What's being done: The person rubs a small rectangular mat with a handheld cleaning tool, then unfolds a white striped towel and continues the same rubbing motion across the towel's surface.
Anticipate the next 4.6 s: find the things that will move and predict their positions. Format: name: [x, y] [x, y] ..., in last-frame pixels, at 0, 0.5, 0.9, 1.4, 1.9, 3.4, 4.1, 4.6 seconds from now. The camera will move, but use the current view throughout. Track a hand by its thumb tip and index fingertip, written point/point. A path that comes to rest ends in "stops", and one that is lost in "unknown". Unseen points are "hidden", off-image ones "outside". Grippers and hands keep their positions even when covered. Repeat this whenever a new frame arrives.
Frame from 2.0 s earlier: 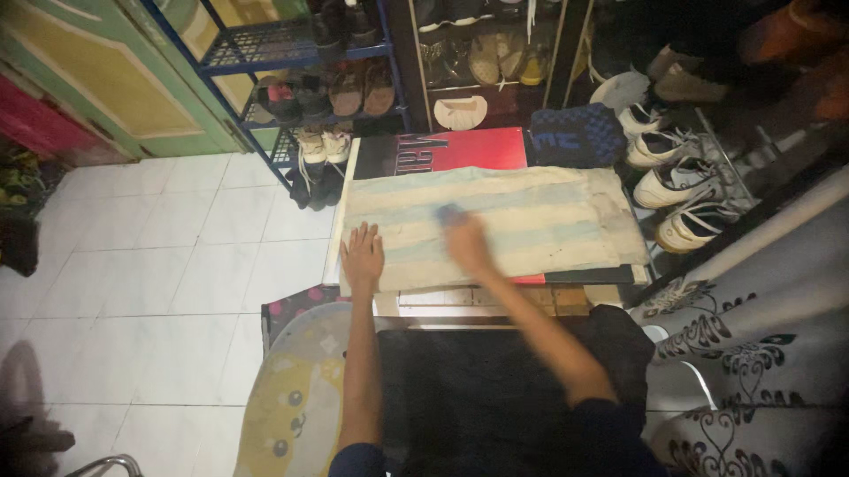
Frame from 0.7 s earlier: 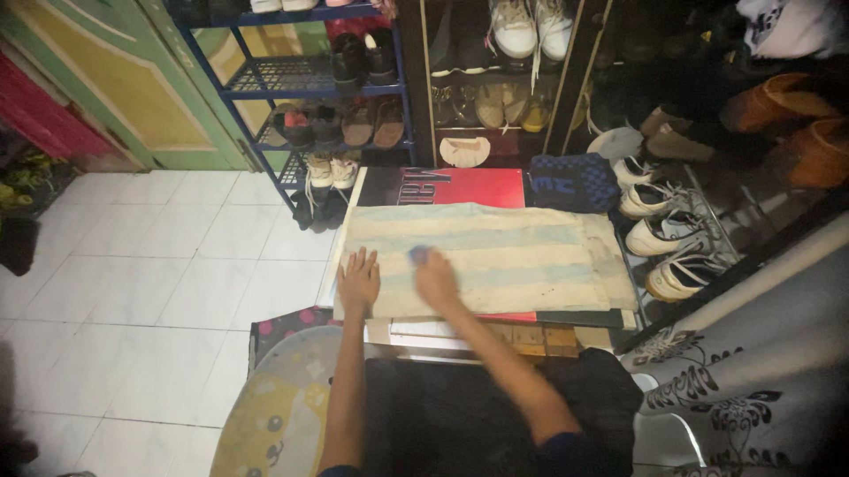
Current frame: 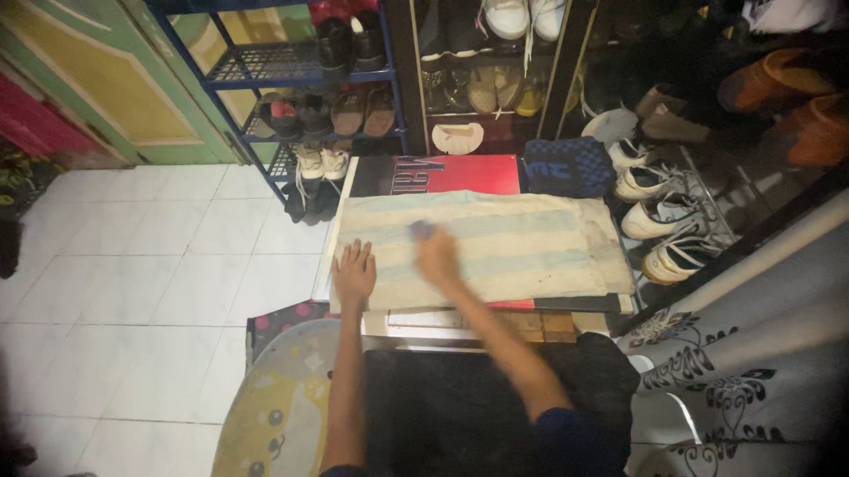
small blue scrub brush: [422, 232] [552, 212] [493, 219] [512, 258] [455, 226] [535, 206] [574, 232] [428, 275]
left hand: [371, 257]/[368, 243] [371, 259]/[367, 244] [373, 259]/[368, 244] [376, 272]/[372, 252] [440, 239]/[433, 222] [396, 258]/[394, 243] stops
right hand: [423, 235]/[429, 234] [542, 219]/[546, 213] [494, 233]/[494, 216] [510, 275]/[508, 254] [456, 237]/[452, 221] [526, 213]/[534, 212] [563, 243]/[564, 227] [434, 285]/[429, 271]

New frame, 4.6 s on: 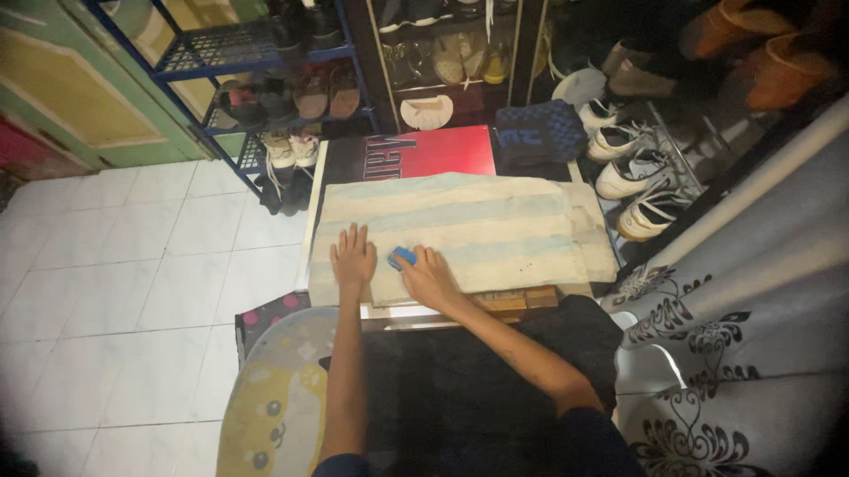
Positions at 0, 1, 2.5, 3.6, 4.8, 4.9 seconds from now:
small blue scrub brush: [402, 258] [469, 240] [524, 255] [437, 243] [426, 272] [398, 270]
left hand: [369, 243]/[363, 226] [372, 242]/[364, 223] [373, 245]/[364, 227] [451, 242]/[427, 236] [440, 278]/[419, 264] [408, 276]/[388, 267]
right hand: [409, 268]/[403, 255] [473, 252]/[468, 235] [508, 263]/[526, 246] [452, 261]/[449, 245] [501, 220]/[502, 204] [502, 220]/[503, 203]

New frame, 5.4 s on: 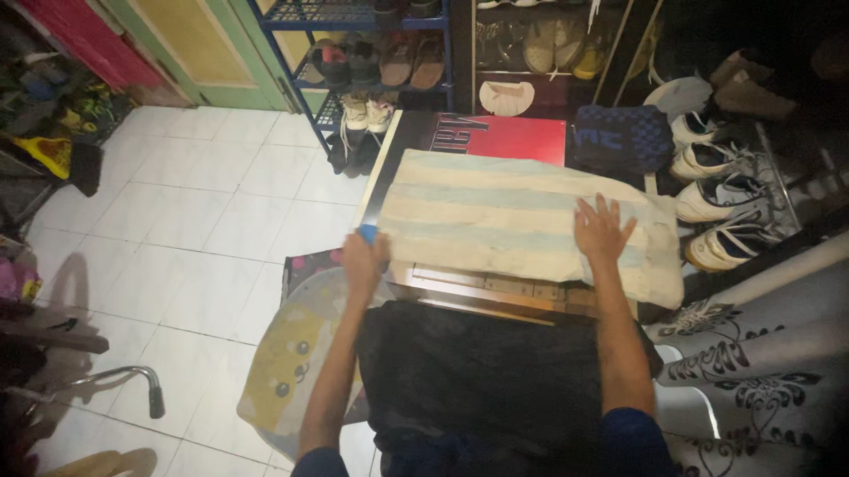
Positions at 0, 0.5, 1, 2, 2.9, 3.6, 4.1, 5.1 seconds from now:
small blue scrub brush: [367, 235] [378, 236] [438, 215] [450, 224] [414, 205] [521, 222] [344, 205] [392, 177]
left hand: [381, 238]/[361, 236] [391, 236]/[371, 233] [449, 223]/[434, 206] [458, 230]/[444, 224] [422, 210]/[408, 204] [524, 227]/[507, 209] [357, 193]/[335, 196] [405, 179]/[384, 173]

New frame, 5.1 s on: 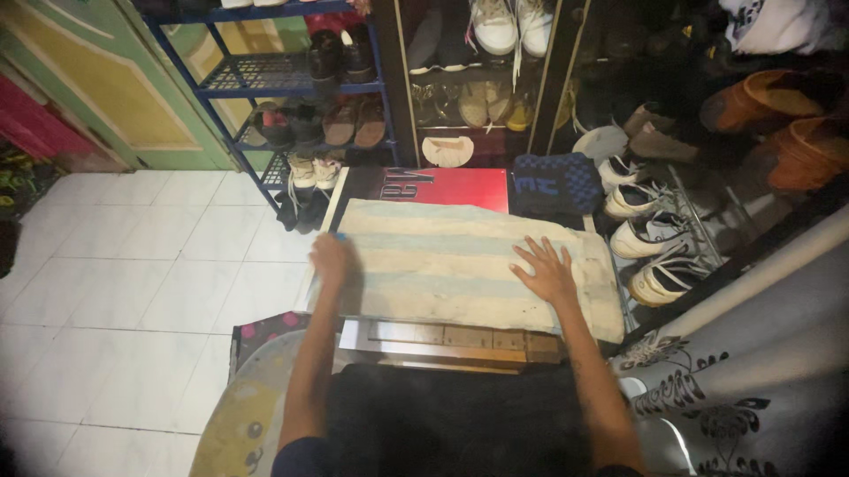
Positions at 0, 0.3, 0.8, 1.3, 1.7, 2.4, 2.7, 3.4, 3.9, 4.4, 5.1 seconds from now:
small blue scrub brush: [340, 240] [484, 256] [349, 234] [490, 241] [345, 218] [441, 215] [330, 210] [504, 225] [322, 231] [520, 258] [329, 230]
left hand: [353, 240]/[331, 236] [486, 264]/[469, 253] [360, 229]/[341, 230] [494, 245]/[478, 230] [354, 212]/[341, 215] [446, 218]/[434, 214] [344, 205]/[327, 206] [509, 230]/[497, 219] [341, 221]/[321, 228] [522, 266]/[507, 247] [346, 226]/[323, 229]

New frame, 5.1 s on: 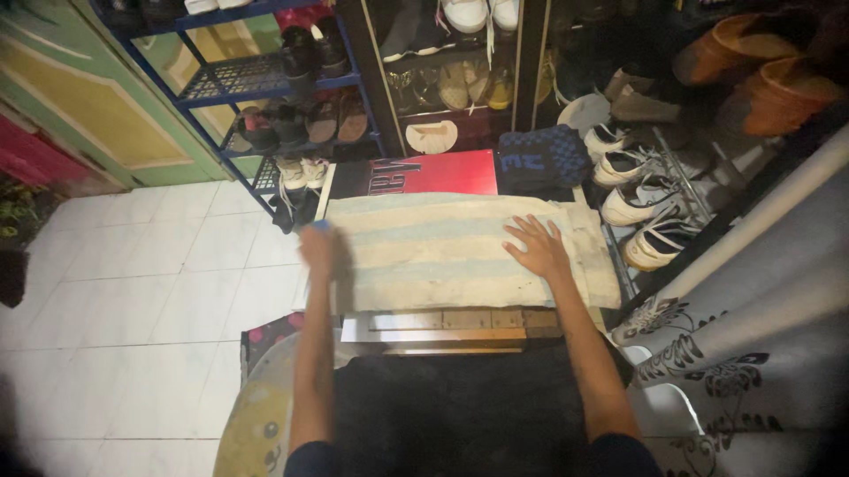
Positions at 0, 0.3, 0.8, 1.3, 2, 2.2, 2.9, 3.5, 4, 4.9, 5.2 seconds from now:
small blue scrub brush: [321, 228] [505, 253] [368, 246] [297, 256] [346, 254] [296, 269] [460, 266] [289, 284] [477, 281] [488, 267] [457, 262]
left hand: [338, 222]/[315, 227] [508, 258]/[490, 245] [378, 247]/[358, 242] [314, 249]/[295, 258] [359, 257]/[339, 257] [312, 264]/[290, 266] [468, 272]/[448, 258] [306, 278]/[284, 284] [485, 290]/[467, 272] [495, 277]/[476, 260] [458, 269]/[452, 261]

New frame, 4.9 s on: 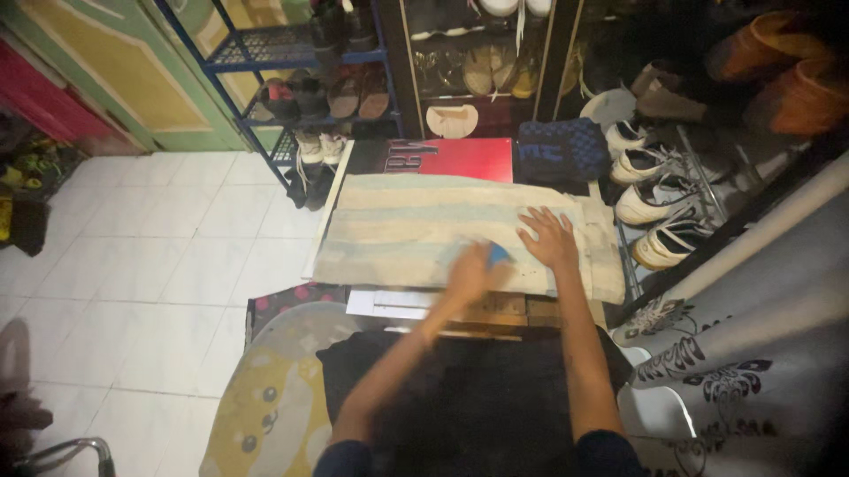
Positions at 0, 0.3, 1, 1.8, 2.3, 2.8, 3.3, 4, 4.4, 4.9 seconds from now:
small blue scrub brush: [495, 253] [465, 247] [458, 227] [332, 219] [459, 230] [316, 224] [422, 220] [404, 195] [394, 181] [388, 194]
left hand: [502, 263]/[483, 246] [465, 254]/[459, 247] [465, 237]/[447, 230] [343, 219]/[325, 220] [466, 237]/[449, 221] [327, 222]/[307, 223] [430, 226]/[412, 221] [312, 226]/[297, 228] [406, 188]/[394, 189] [397, 195]/[380, 194]

